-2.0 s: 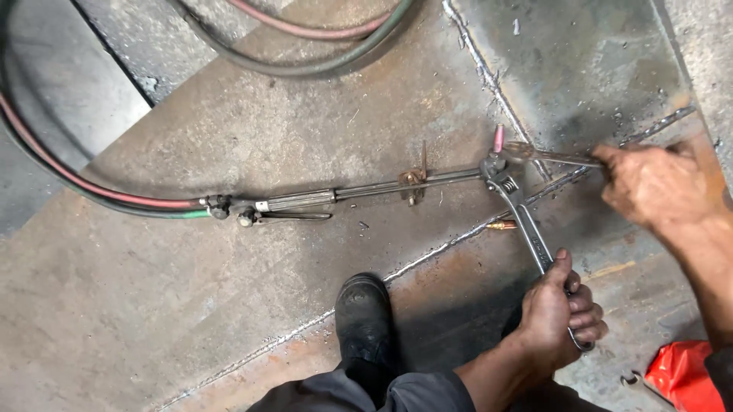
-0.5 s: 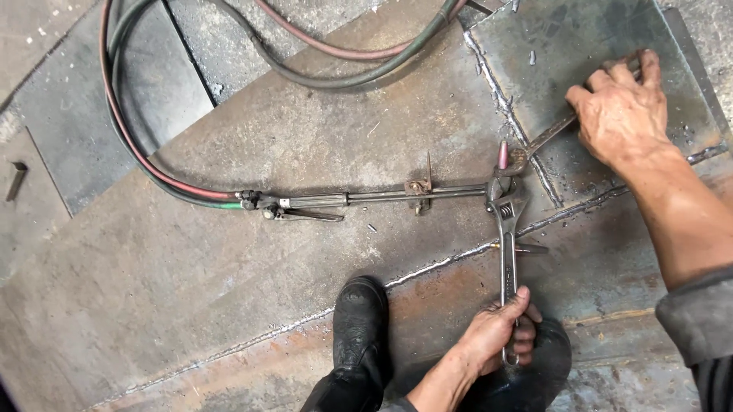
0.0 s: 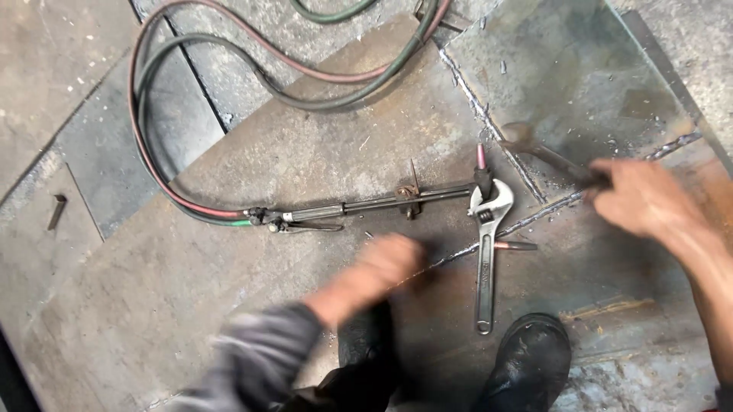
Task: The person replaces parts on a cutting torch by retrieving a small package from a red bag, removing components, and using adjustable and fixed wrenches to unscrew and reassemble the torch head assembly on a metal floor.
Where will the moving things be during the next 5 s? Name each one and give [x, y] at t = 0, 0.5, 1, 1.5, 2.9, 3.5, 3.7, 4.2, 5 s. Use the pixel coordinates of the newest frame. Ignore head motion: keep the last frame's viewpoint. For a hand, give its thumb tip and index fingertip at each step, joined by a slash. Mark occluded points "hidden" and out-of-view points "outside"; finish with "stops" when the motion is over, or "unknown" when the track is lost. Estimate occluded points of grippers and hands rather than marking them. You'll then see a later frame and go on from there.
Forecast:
cutting torch with red and green hoses: [366, 205] [358, 196] [346, 221] [364, 232] [366, 239] [368, 239] [369, 241] [371, 238] [376, 237]
rusty double open-end wrench: [578, 172] [558, 212] [503, 251] [467, 249] [561, 218] [582, 218] stops
pinkish copper torch nozzle: [481, 157] [472, 142] [453, 163] [482, 170] [482, 184] [481, 185] [483, 186] [479, 179] [495, 166]
dark nozzle retaining nut: [482, 176] [478, 166] hidden hidden hidden hidden hidden [489, 201] [485, 184]
left hand: [415, 263]/[416, 265] [351, 216]/[340, 190] [343, 229]/[337, 219] [365, 241]/[357, 231] [359, 248]/[353, 237] [358, 250]/[354, 237] [359, 253]/[356, 237] [359, 252]/[355, 240] [365, 247]/[360, 235]
right hand: [594, 193]/[593, 163] [552, 229]/[569, 214] [512, 271]/[522, 260] [468, 260]/[476, 253] [496, 205]/[541, 174] [522, 212]/[576, 166] [519, 194]/[566, 163] [572, 187]/[626, 150] [544, 217]/[569, 200]

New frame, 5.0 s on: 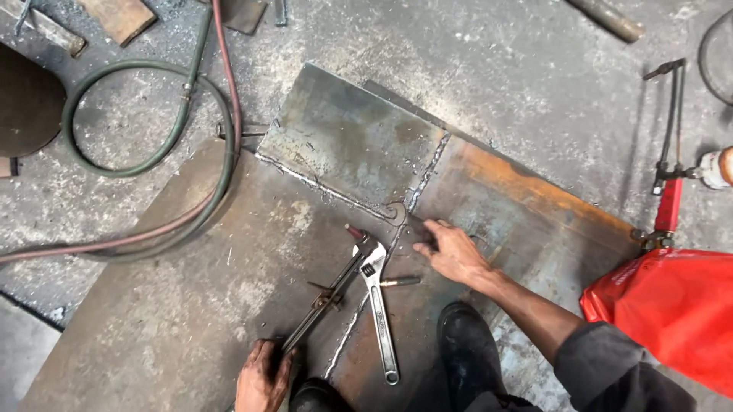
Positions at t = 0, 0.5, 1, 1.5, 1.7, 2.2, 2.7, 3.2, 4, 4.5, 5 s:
cutting torch with red and green hoses: [293, 340] [309, 337] [311, 334] [310, 337] [311, 335] [301, 340] [293, 352] [298, 355] [298, 363] [310, 372] [308, 374]
rusty double open-end wrench: [426, 230] [426, 230] [426, 230] [426, 230] [426, 230] [440, 247] [442, 247] [410, 262] [421, 246] [429, 236] [423, 231]
pinkish copper torch nozzle: [355, 232] [377, 227] [380, 225] [378, 213] [371, 200] [366, 217] [367, 237] [374, 238] [378, 246] [405, 253] [402, 254]
dark nozzle retaining nut: [364, 243] [388, 238] [388, 232] [388, 225] [385, 211] [377, 228] [377, 249] [380, 251] [388, 258] [424, 264] [418, 266]
left hand: [290, 354]/[280, 345] [305, 352]/[292, 347] [310, 348]/[299, 343] [308, 351]/[297, 353] [310, 350]/[302, 356] [303, 354]/[291, 357] [293, 364]/[282, 366] [299, 365]/[285, 367] [298, 373]/[287, 370] [306, 386]/[289, 391] [307, 390]/[287, 397]
right hand: [415, 247]/[424, 226] [396, 257]/[409, 222] [429, 231]/[447, 198] [401, 292]/[398, 290] [396, 300]/[397, 289] [453, 254]/[462, 237] [493, 256]/[472, 234] [466, 276]/[443, 253] [450, 243]/[442, 222] [469, 249]/[439, 227] [473, 245]/[440, 220]

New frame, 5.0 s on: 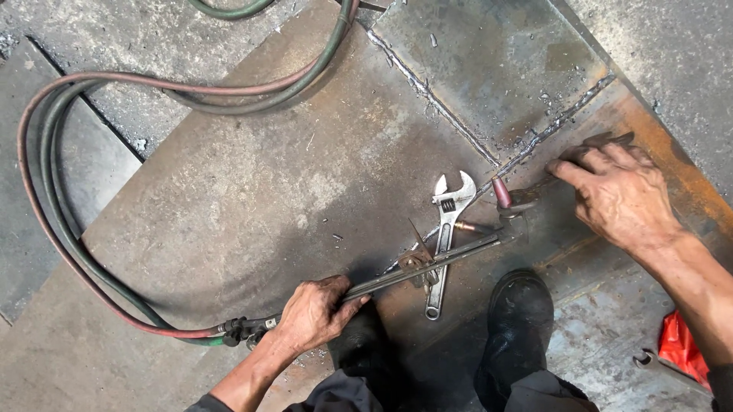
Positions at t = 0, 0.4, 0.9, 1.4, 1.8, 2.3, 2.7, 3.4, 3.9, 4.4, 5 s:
cutting torch with red and green hoses: [366, 287] [369, 292] [384, 299] [374, 289] [376, 286] [367, 284] [366, 285] [363, 289] [369, 290] [365, 286] [366, 295]
rusty double open-end wrench: [567, 172] [559, 196] [514, 228] [637, 192] [596, 177] [617, 202] [592, 211] [596, 181] [576, 199] [611, 186] [602, 172]
pinkish copper torch nozzle: [502, 193] [515, 192] [553, 189] [525, 179] [513, 179] [498, 185] [499, 186] [497, 195] [517, 185] [505, 181] [515, 203]
dark nozzle retaining nut: [506, 212] [522, 214] [577, 218] [535, 199] [519, 197] [498, 200] [478, 206] [494, 212] [521, 204] [488, 199] [509, 221]
left hand: [364, 302]/[342, 302] [368, 305]/[345, 307] [382, 317]/[361, 318] [374, 302]/[358, 304] [375, 299]/[358, 301] [370, 293]/[351, 294] [372, 294]/[355, 297] [364, 301]/[345, 304] [365, 303]/[343, 307] [366, 299]/[346, 303] [367, 307]/[347, 307]
right hand: [585, 206]/[555, 167] [568, 196]/[539, 176] [464, 261]/[450, 258] [591, 207]/[606, 188] [551, 176]/[577, 155] [625, 226]/[603, 194] [584, 228]/[562, 201] [609, 216]/[581, 190] [557, 200]/[546, 181] [628, 225]/[580, 176] [605, 200]/[562, 179]

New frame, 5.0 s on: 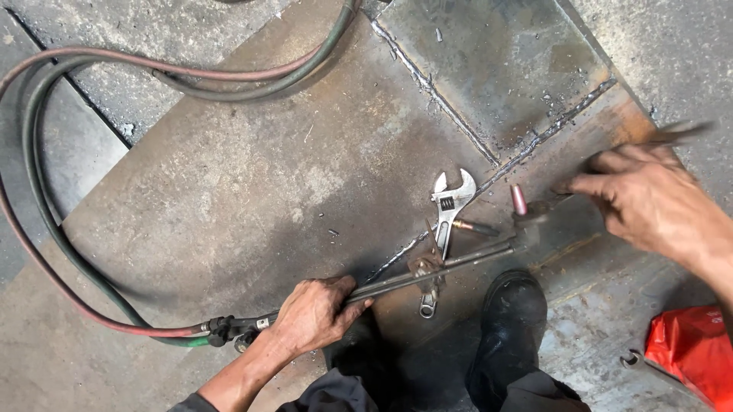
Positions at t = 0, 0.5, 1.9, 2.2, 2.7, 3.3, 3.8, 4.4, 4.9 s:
cutting torch with red and green hoses: [366, 291] [367, 286] [371, 287] [372, 287] [376, 275] [376, 270] [381, 276] [381, 285] [381, 299]
rusty double open-end wrench: [607, 172] [571, 192] [549, 223] [549, 223] [555, 226] [578, 229] [560, 208] [559, 221] [570, 233]
pinkish copper torch nozzle: [519, 200] [518, 188] [509, 194] [518, 208] [489, 193] [478, 192] [494, 198] [487, 206] [491, 202]
dark nozzle retaining nut: [523, 219] [524, 208] [515, 210] [509, 188] [463, 143] stops
left hand: [368, 303]/[347, 304] [365, 301]/[345, 304] [372, 298]/[349, 302] [375, 298]/[353, 301] [377, 288]/[363, 294] [379, 279]/[366, 283] [383, 285]/[367, 289] [386, 295]/[366, 300] [387, 307]/[370, 308]
right hand: [605, 200]/[563, 178] [554, 206]/[543, 187] [509, 214]/[522, 156] [528, 195]/[538, 142] [544, 240]/[562, 209] [565, 243]/[571, 223] [548, 221]/[548, 199] [551, 233]/[562, 215] [566, 247]/[570, 232]

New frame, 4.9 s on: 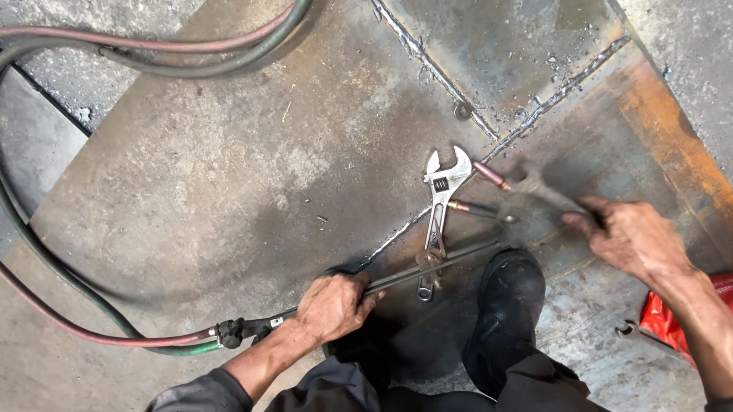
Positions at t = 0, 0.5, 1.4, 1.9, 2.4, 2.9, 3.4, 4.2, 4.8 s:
cutting torch with red and green hoses: [373, 286] [375, 284] [375, 285] [373, 284] [370, 281] [346, 249] [335, 239] [313, 245] [313, 245]
rusty double open-end wrench: [576, 208] [584, 206] [584, 193] [587, 190] [589, 199] [567, 200] stops
pinkish copper torch nozzle: [491, 175] [499, 160] [500, 158] [502, 152] [514, 155] [497, 156] stops
blackened copper nozzle sleeve: [479, 211] [479, 211] [479, 211] [479, 211] [479, 211] [489, 211] [485, 205] [471, 236] [459, 223]
brass inner nozzle insert: [456, 205] [456, 205] [456, 205] [456, 205] [456, 205] [463, 206] [466, 211] [416, 258] [413, 252]
left hand: [380, 295]/[362, 295] [379, 292]/[363, 290] [377, 293]/[364, 289] [375, 294]/[362, 289] [365, 292]/[350, 292] [339, 263]/[319, 266] [328, 255]/[313, 252] [389, 252]/[399, 258] [388, 249]/[409, 272]
right hand: [570, 223]/[576, 206] [573, 217]/[586, 203] [567, 199]/[581, 184] [569, 198]/[583, 188] [577, 204]/[594, 191] [483, 219]/[485, 211] [479, 211]/[481, 200] [453, 253]/[449, 252] [445, 235]/[443, 235]

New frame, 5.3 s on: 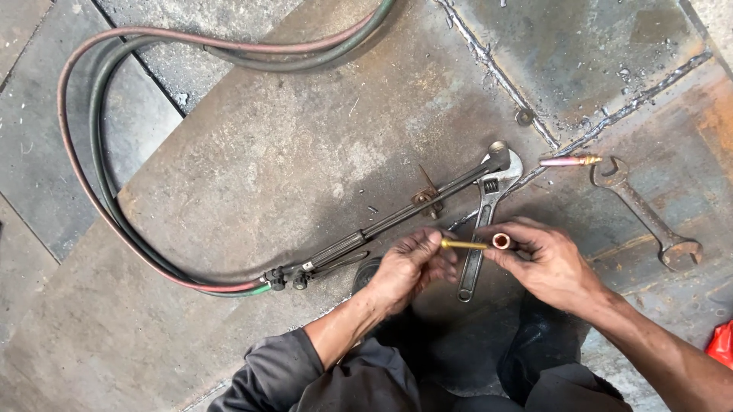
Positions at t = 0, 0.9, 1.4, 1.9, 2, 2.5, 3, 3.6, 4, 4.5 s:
blackened copper nozzle sleeve: [505, 243] [498, 263] [506, 241] [509, 243] [509, 243] [506, 245] [493, 236] hidden hidden hidden
brass inner nozzle insert: [464, 244] [471, 261] [476, 240] [477, 243] [477, 241] [476, 243] [468, 233] [514, 113] [496, 111] [501, 106]
left hand: [435, 235]/[451, 241] [464, 263]/[470, 254] [462, 247]/[472, 236] [467, 250]/[475, 236] [463, 246]/[473, 235] [464, 248]/[472, 241] [477, 246]/[479, 229] [504, 125]/[504, 111] [488, 122]/[490, 111] [501, 120]/[496, 110]
right hand: [490, 256]/[482, 234] [478, 272]/[477, 253] [491, 256]/[490, 236] [498, 257]/[495, 237] [498, 258]/[495, 238] [492, 259]/[489, 239] [488, 243]/[485, 228] [561, 222]/[564, 207] [565, 208]/[566, 195] [569, 185]/[577, 164]

